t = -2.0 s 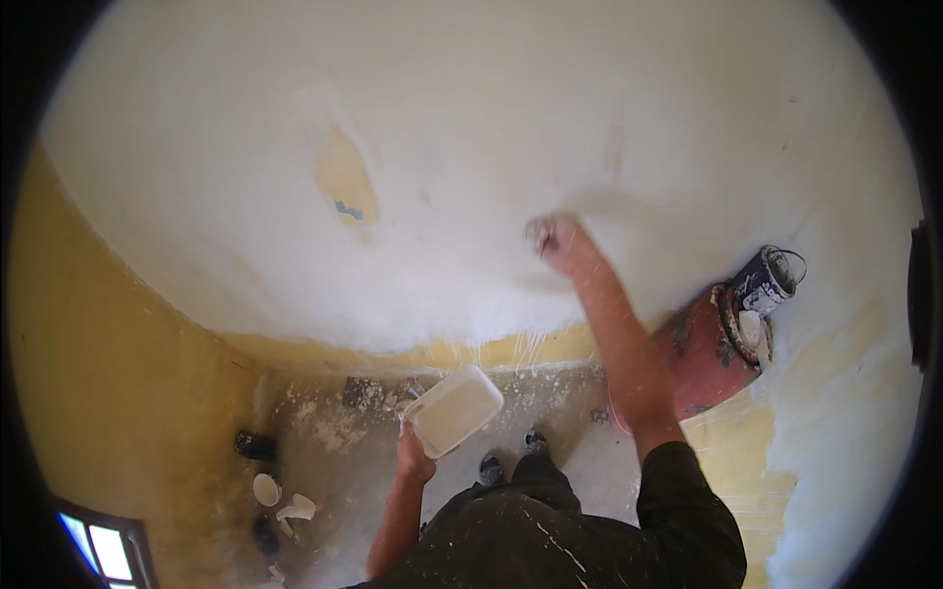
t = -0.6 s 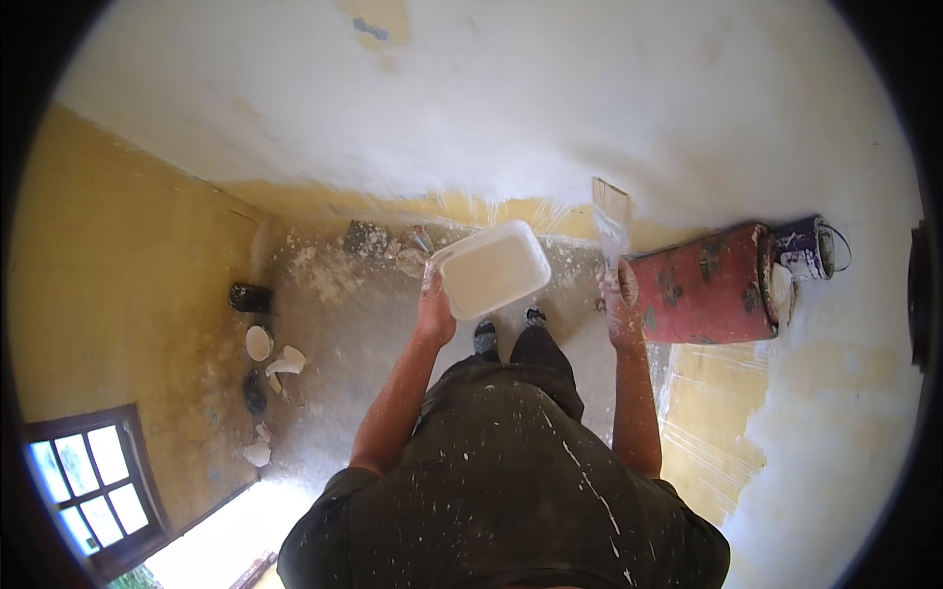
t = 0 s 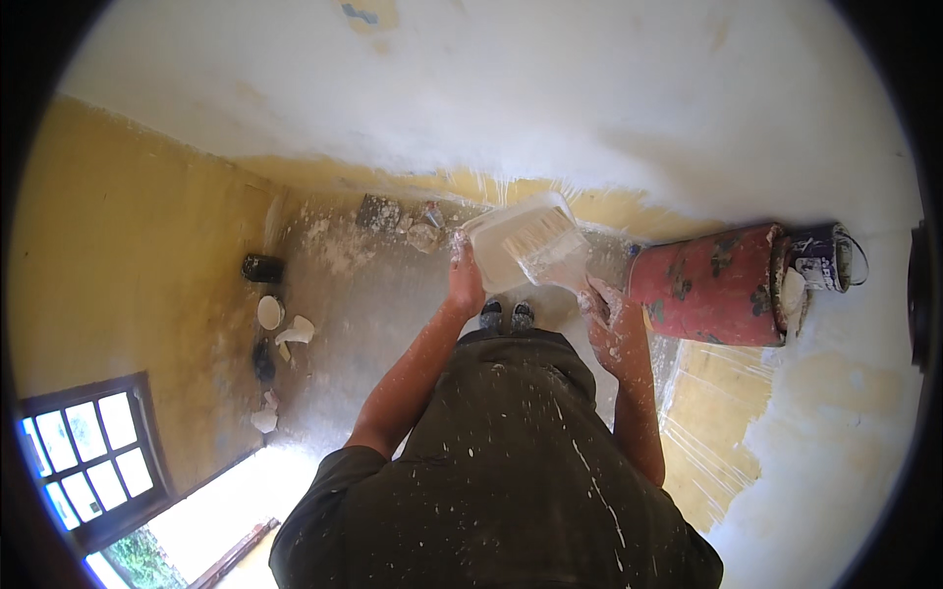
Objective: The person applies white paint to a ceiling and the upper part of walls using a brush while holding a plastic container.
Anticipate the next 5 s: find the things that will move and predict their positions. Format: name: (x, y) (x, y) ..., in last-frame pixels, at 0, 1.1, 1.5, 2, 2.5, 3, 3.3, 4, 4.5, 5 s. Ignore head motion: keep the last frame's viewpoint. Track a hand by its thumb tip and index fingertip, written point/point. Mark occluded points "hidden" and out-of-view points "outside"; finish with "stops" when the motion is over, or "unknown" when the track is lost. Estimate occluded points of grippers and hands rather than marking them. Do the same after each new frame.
white plastic paint container: (517, 241) (393, 212) (372, 222) (361, 220) (323, 209) (317, 237) (320, 254) (313, 256) (318, 260) (321, 261)
wide paintbrush: (554, 261) (378, 220) (331, 224) (321, 217) (315, 215) (370, 185) (382, 151) (356, 135) (383, 144) (405, 180)
left hand: (466, 234)/(486, 224) (350, 203)/(372, 195) (328, 217)/(348, 212) (317, 218)/(339, 209) (291, 210)/(309, 205) (290, 238)/(301, 232) (285, 251)/(303, 248) (279, 254)/(297, 251) (282, 257)/(300, 255) (285, 256)/(304, 254)
right hand: (587, 299)/(593, 280) (389, 254)/(390, 246) (340, 242)/(341, 241) (327, 236)/(327, 236) (310, 232)/(313, 243) (363, 194)/(365, 204) (377, 158)/(376, 168) (357, 139)/(354, 143) (376, 154)/(374, 161) (401, 185)/(396, 189)

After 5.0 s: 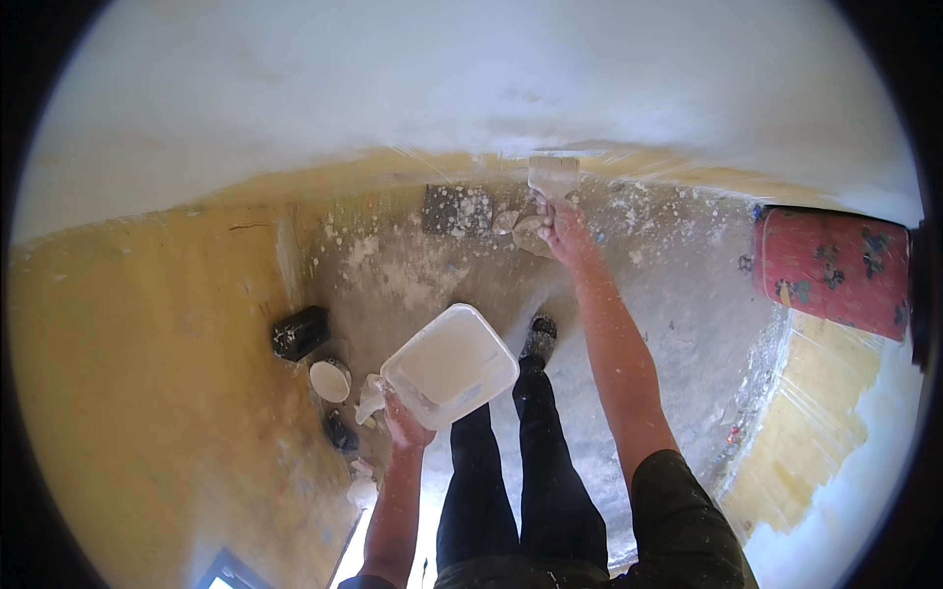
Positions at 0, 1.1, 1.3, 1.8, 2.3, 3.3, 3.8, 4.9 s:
white plastic paint container: (449, 367) (486, 336) (514, 308) (589, 287) (606, 297) (511, 289) (521, 291) (525, 293)
wide paintbrush: (554, 178) (582, 224) (652, 280) (616, 327) (634, 327) (619, 146) (640, 137) (605, 171)
left hand: (380, 385)/(407, 360) (425, 361)/(439, 333) (442, 320)/(463, 296) (524, 293)/(539, 273) (548, 296)/(562, 276) (453, 307)/(467, 289) (463, 306)/(480, 287) (467, 310)/(485, 290)
right hand: (548, 188)/(537, 196) (582, 246)/(573, 250) (652, 326)/(646, 311) (634, 374)/(617, 357) (652, 375)/(638, 369) (616, 165)/(606, 185) (638, 144)/(636, 154) (600, 180)/(589, 186)

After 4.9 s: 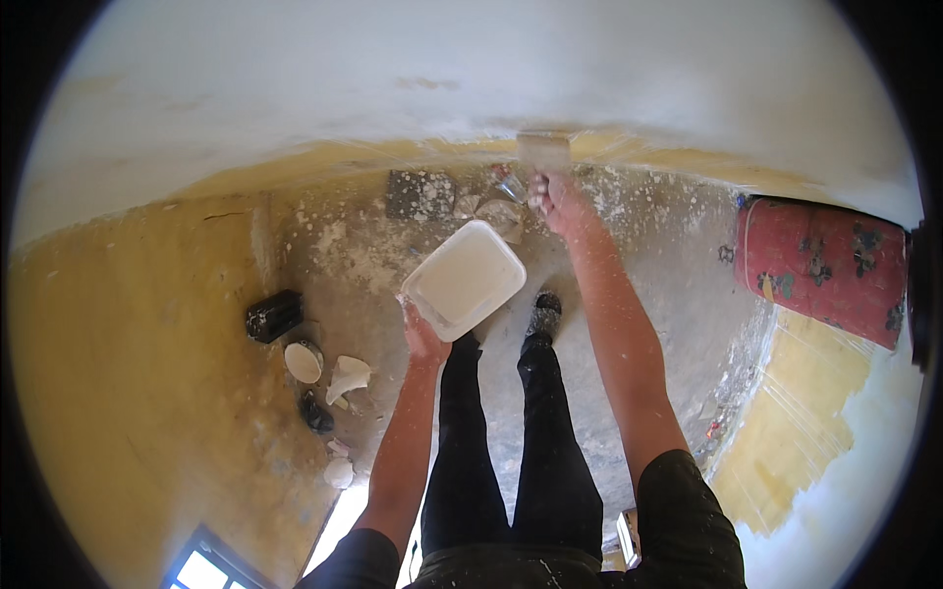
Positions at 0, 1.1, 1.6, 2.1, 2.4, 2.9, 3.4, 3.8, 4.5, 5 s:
white plastic paint container: (463, 280) (487, 287) (502, 282) (516, 276) (555, 275) (572, 294) (565, 308) (561, 301) (548, 270) (495, 257)
wide paintbrush: (545, 155) (598, 146) (642, 98) (627, 233) (655, 332) (583, 331) (576, 338) (588, 344) (592, 330) (649, 160)
left hand: (402, 296)/(425, 277) (426, 301)/(447, 280) unknown
right hand: (540, 164)/(528, 170) (590, 160)/(585, 168) (644, 141)/(624, 157) (626, 263)/(615, 269) (657, 383)/(647, 378) (596, 381)/(590, 376) (588, 382)/(583, 378) (588, 400)/(584, 396) (584, 392)/(573, 384) (643, 189)/(624, 196)

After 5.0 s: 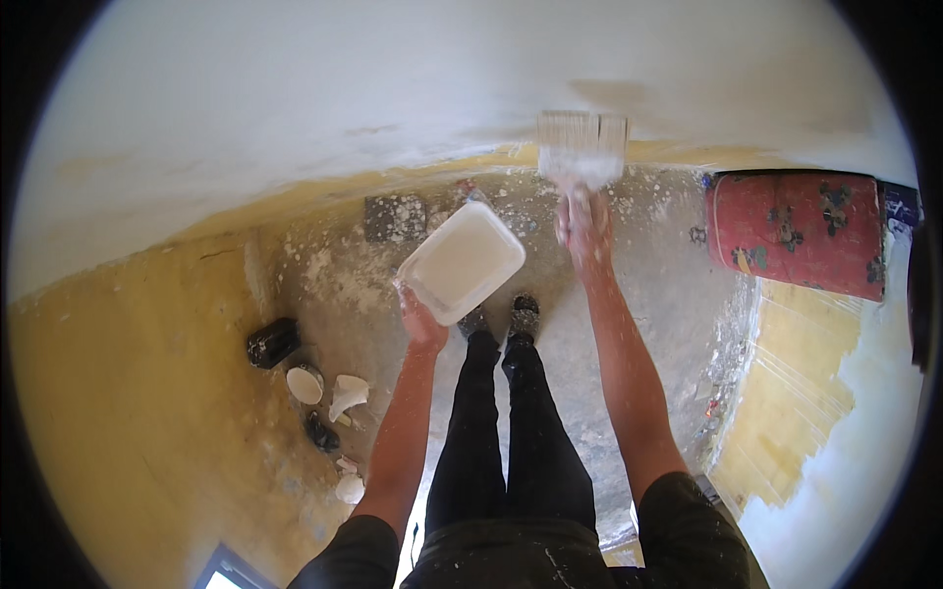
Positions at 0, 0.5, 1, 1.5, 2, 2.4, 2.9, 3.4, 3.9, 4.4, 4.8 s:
white plastic paint container: (461, 264) (459, 273) (467, 270) (465, 270) (450, 270) (464, 278) (495, 279) (507, 276) (501, 285) stops
wide paintbrush: (581, 162) (536, 169) (572, 113) (543, 145) (554, 136) (591, 111) (558, 168) (596, 121) (558, 160) (585, 129) (573, 109)
left hand: (397, 284)/(419, 265) (399, 292)/(416, 276) (407, 288)/(424, 273) (405, 285)/(424, 268) (386, 288)/(410, 268) (397, 295)/(422, 275) (434, 297)/(455, 277) (447, 295)/(464, 272) (447, 307)/(463, 284) unknown
right hand: (575, 189)/(563, 197) (534, 189)/(528, 206) (578, 167)/(572, 183) (544, 169)/(536, 182) (558, 152)/(544, 158) (587, 148)/(571, 152) (560, 187)/(550, 191) (600, 160)/(586, 163) (558, 182)/(547, 185) (580, 150)/(569, 158) (579, 148)/(566, 151)

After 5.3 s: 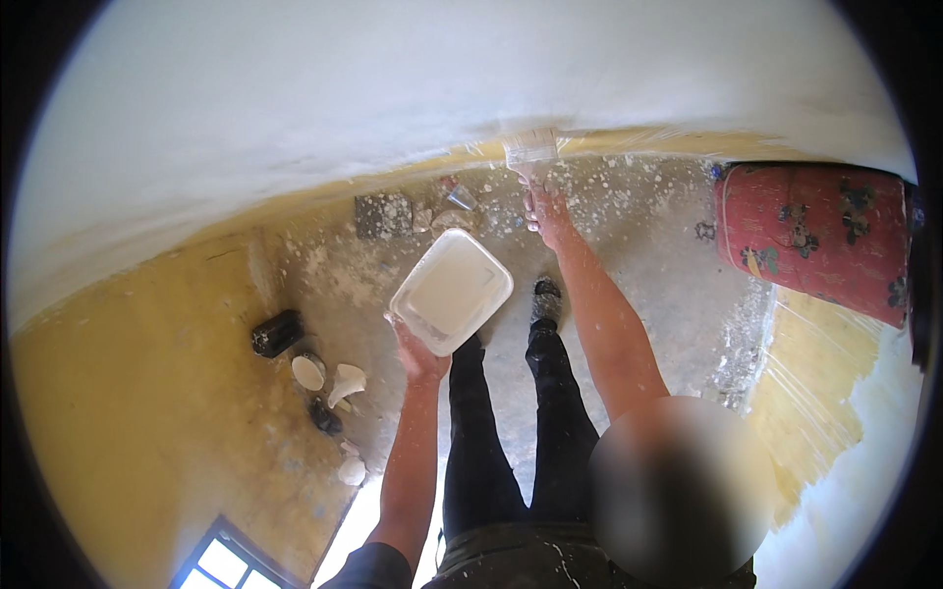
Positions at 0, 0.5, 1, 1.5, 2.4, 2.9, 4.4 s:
white plastic paint container: (451, 292) (461, 294) (463, 306) (443, 317) (451, 317) (478, 284) (531, 273)
wide paintbrush: (530, 155) (530, 140) (499, 124) (521, 170) (506, 146) (599, 247) (517, 281)
left hand: (391, 314)/(413, 290) (402, 315)/(423, 289) (406, 322)/(427, 298) (388, 335)/(408, 312) (394, 335)/(415, 312) (415, 304)/(438, 283) (473, 285)/(491, 265)
right hand: (531, 179)/(521, 184) (520, 161)/(512, 169) (503, 150)/(495, 149) (518, 195)/(509, 202) (508, 176)/(506, 168) (600, 294)/(595, 289) (550, 305)/(547, 280)

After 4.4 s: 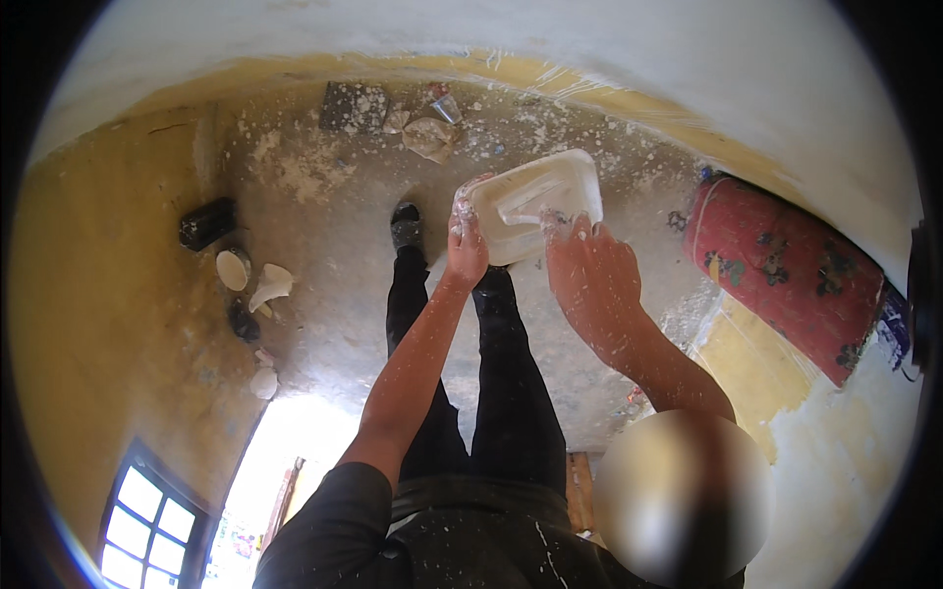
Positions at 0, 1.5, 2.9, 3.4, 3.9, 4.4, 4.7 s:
white plastic paint container: (533, 206) (520, 188) (541, 194) (526, 185) (541, 196) (526, 184) (498, 166)
wide paintbrush: (530, 211) (525, 225) (557, 163) (578, 197) (549, 192) (550, 197) (567, 213)
left hand: (466, 201)/(488, 185) (460, 191)/(480, 168) (472, 185)/(495, 170) (459, 191)/(474, 166) (477, 204)/(495, 178) (458, 194)/(472, 166) (423, 179)/(442, 161)
right hand: (561, 247)/(563, 220) (560, 263)/(576, 252) (620, 203)/(609, 167) (615, 246)/(610, 212) (604, 231)/(578, 215) (594, 245)/(582, 257) (573, 260)/(569, 244)

